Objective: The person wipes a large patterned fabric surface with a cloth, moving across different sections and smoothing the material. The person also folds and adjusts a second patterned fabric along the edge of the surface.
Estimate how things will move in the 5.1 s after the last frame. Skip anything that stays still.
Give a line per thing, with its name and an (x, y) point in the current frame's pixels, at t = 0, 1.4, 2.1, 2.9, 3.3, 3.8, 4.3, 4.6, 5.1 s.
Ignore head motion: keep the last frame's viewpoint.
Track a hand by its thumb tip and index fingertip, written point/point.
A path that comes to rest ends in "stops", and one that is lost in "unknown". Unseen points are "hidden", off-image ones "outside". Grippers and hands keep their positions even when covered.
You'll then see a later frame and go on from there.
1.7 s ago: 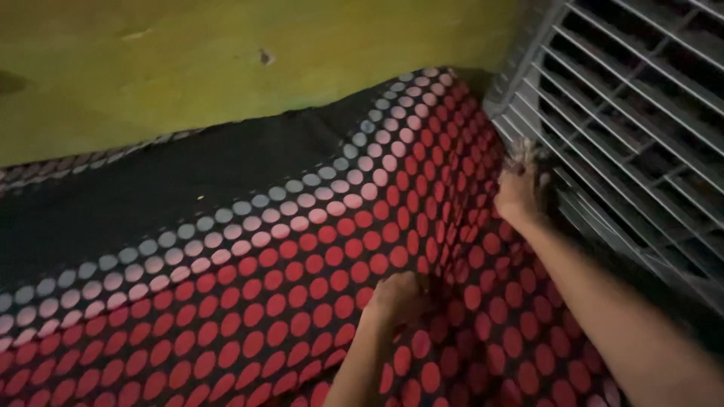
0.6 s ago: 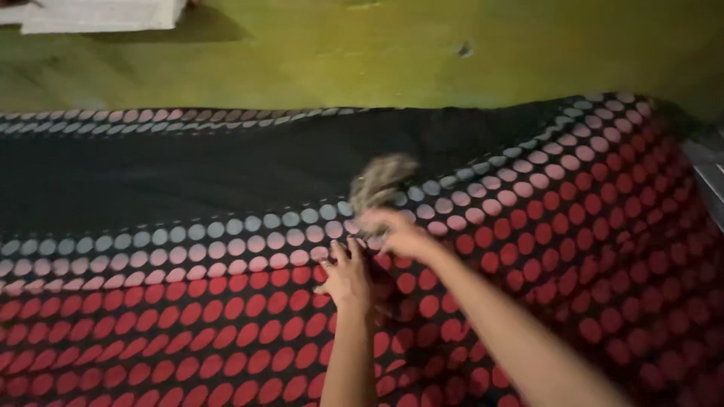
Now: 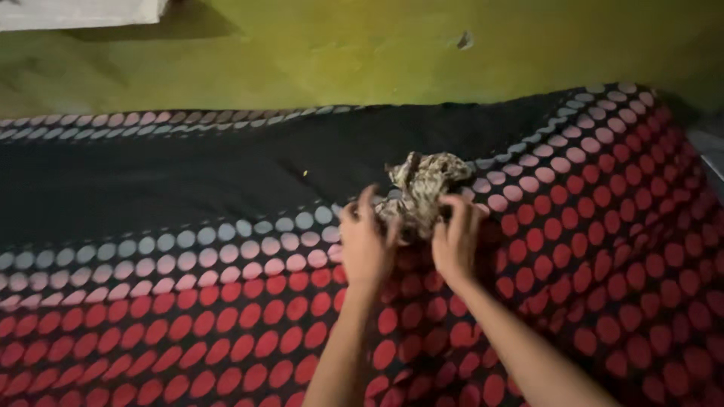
beige patterned cleaning cloth: (419, 190) (89, 320) (238, 284) (130, 358) (60, 362) (68, 340) (101, 321) (140, 299) outside
red and black polka-dot bedsheet: (328, 305) (328, 305) (328, 305) (328, 305) (328, 305) (328, 305) (328, 305) (328, 305) outside
left hand: (396, 221)/(368, 191) (105, 312)/(97, 299) (202, 334)/(200, 336) (115, 400)/(105, 403) (84, 390)/(34, 336) outside outside outside outside
right hand: (441, 222)/(442, 201) (412, 247)/(414, 218) (388, 250)/(389, 224) (381, 263)/(390, 231) (105, 379)/(149, 312) outside/(99, 368) (56, 405)/(118, 337) (91, 351)/(148, 322) outside

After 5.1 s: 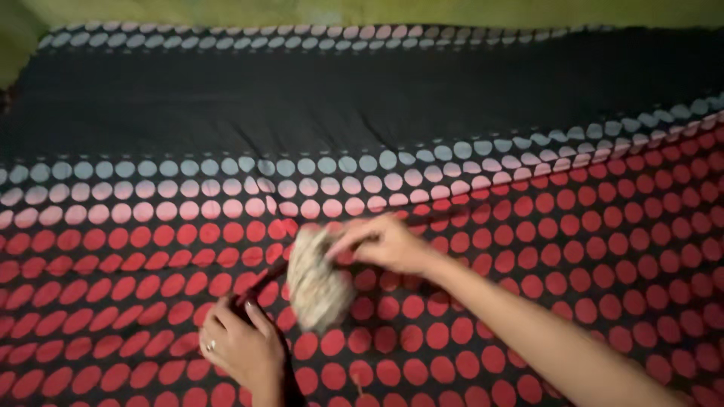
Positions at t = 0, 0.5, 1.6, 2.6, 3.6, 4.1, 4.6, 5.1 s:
beige patterned cleaning cloth: (318, 279) (365, 132) (476, 147) (471, 174) (491, 191) (261, 251) (276, 303) (478, 265)
red and black polka-dot bedsheet: (413, 294) (413, 317) (425, 343) (397, 312) (397, 312) (397, 312) (367, 311) (377, 306)
left hand: (251, 304)/(228, 298) (252, 324)/(245, 334) (288, 321)/(277, 327) (289, 268)/(284, 228) (259, 271)/(243, 238) (195, 334)/(154, 304) (298, 361)/(303, 347) (301, 365)/(295, 356)
right hand: (360, 258)/(341, 256) (363, 194)/(344, 173) (462, 206)/(463, 171) (448, 214)/(459, 189) (434, 207)/(457, 186) (310, 270)/(306, 262) (313, 339)/(296, 334) (427, 289)/(436, 270)

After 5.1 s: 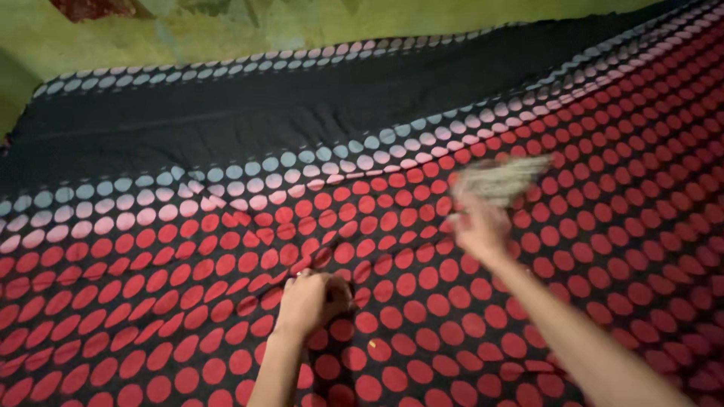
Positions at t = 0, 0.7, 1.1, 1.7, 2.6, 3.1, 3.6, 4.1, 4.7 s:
beige patterned cleaning cloth: (500, 182) (385, 170) (237, 277) (47, 363) outside outside (448, 201) (352, 310) (448, 237)
red and black polka-dot bedsheet: (407, 266) (400, 271) (409, 268) (361, 263) (325, 292) (343, 278) (427, 237) stops
left hand: (348, 307)/(341, 300) (237, 321)/(234, 315) (160, 360)/(158, 350) (97, 394)/(89, 400) outside outside (294, 286)/(272, 259) (322, 272)/(305, 249) (320, 265)/(301, 245)
right hand: (456, 220)/(460, 201) (364, 229)/(360, 202) (299, 257)/(280, 250) (133, 357)/(99, 360) (27, 356)/(13, 361) outside (502, 244)/(498, 233) (389, 382)/(368, 368) (441, 314)/(417, 293)

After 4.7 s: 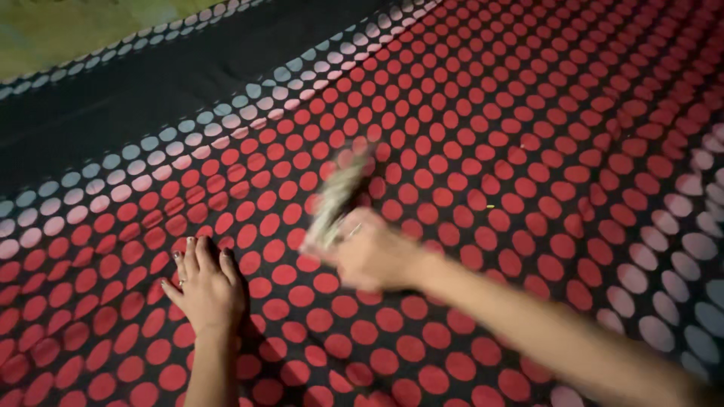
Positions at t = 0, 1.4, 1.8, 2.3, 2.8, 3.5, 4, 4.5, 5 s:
beige patterned cleaning cloth: (339, 194) (552, 114) outside (601, 121) (559, 123) (572, 79) outside (505, 83) (485, 56)
left hand: (224, 254)/(202, 239) (542, 169)/(524, 146) (555, 156)/(534, 132) (545, 158)/(532, 126) (529, 158)/(510, 134) (509, 142)/(490, 121) (519, 84)/(484, 76) (490, 54)/(473, 42) (411, 94)/(386, 86)
right hand: (347, 272)/(319, 257) (581, 185)/(561, 157) outside (580, 149)/(593, 99) (556, 157)/(548, 120) (590, 116)/(576, 100) (680, 9)/outside (522, 107)/(515, 104) (511, 91)/(497, 72)

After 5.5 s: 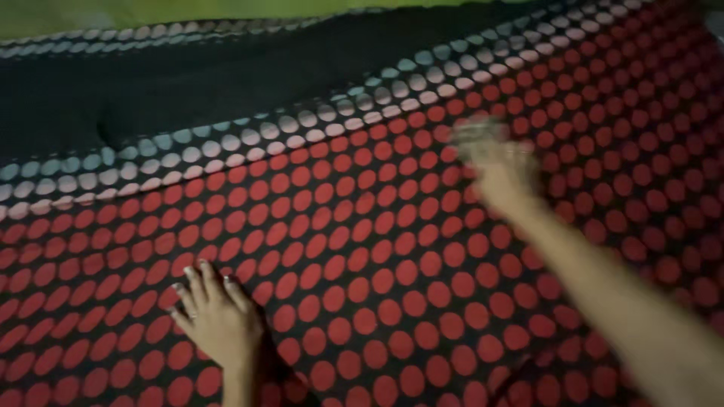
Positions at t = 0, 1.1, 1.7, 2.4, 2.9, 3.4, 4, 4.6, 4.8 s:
beige patterned cleaning cloth: (481, 140) (470, 120) outside outside outside outside outside outside outside
left hand: (229, 280)/(203, 263) (241, 278)/(219, 265) (469, 182)/(443, 160) (529, 172)/(500, 150) (536, 179)/(507, 159) (557, 213)/(535, 184) (609, 294)/(582, 254) outside/(640, 384) outside
right hand: (474, 168)/(461, 142) (420, 192)/(412, 180) (686, 146)/(666, 126) outside outside outside outside outside outside

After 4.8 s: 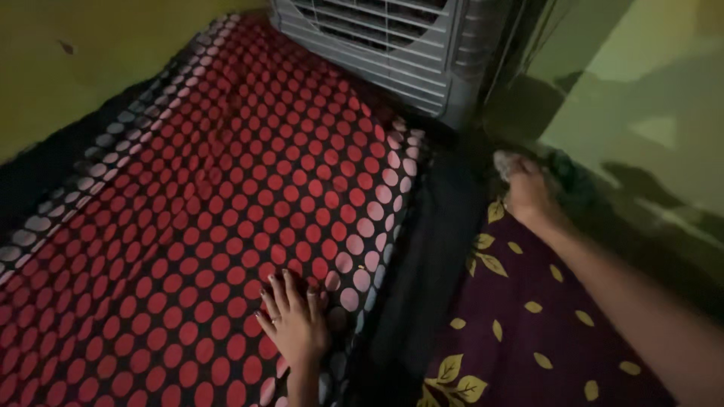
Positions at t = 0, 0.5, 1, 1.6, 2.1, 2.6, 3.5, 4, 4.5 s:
beige patterned cleaning cloth: (508, 165) (452, 180) (400, 212) (372, 255) (385, 256) (509, 133) (440, 183) (532, 167) (493, 192)
red and black polka-dot bedsheet: (170, 260) (170, 260) (170, 260) (129, 281) (113, 291) (76, 276) (91, 329) (82, 327) (81, 359)
maroon sheet with yellow leaves: (532, 339) (532, 339) (532, 339) (532, 339) (532, 339) (532, 339) (542, 395) outside outside
left hand: (315, 288)/(285, 268) (401, 319)/(373, 293) (399, 319)/(392, 311) (398, 279)/(384, 276) (394, 274)/(376, 262) (364, 254)/(354, 247) (527, 257)/(520, 244) (497, 290)/(473, 277) (534, 291)/(517, 273)
right hand: (487, 170)/(480, 169) (464, 220)/(457, 201) (442, 233)/(432, 229) (424, 260)/(401, 256) (423, 262)/(406, 250) (484, 159)/(477, 144) (465, 196)/(441, 188) (523, 170)/(520, 151) (517, 202)/(493, 193)

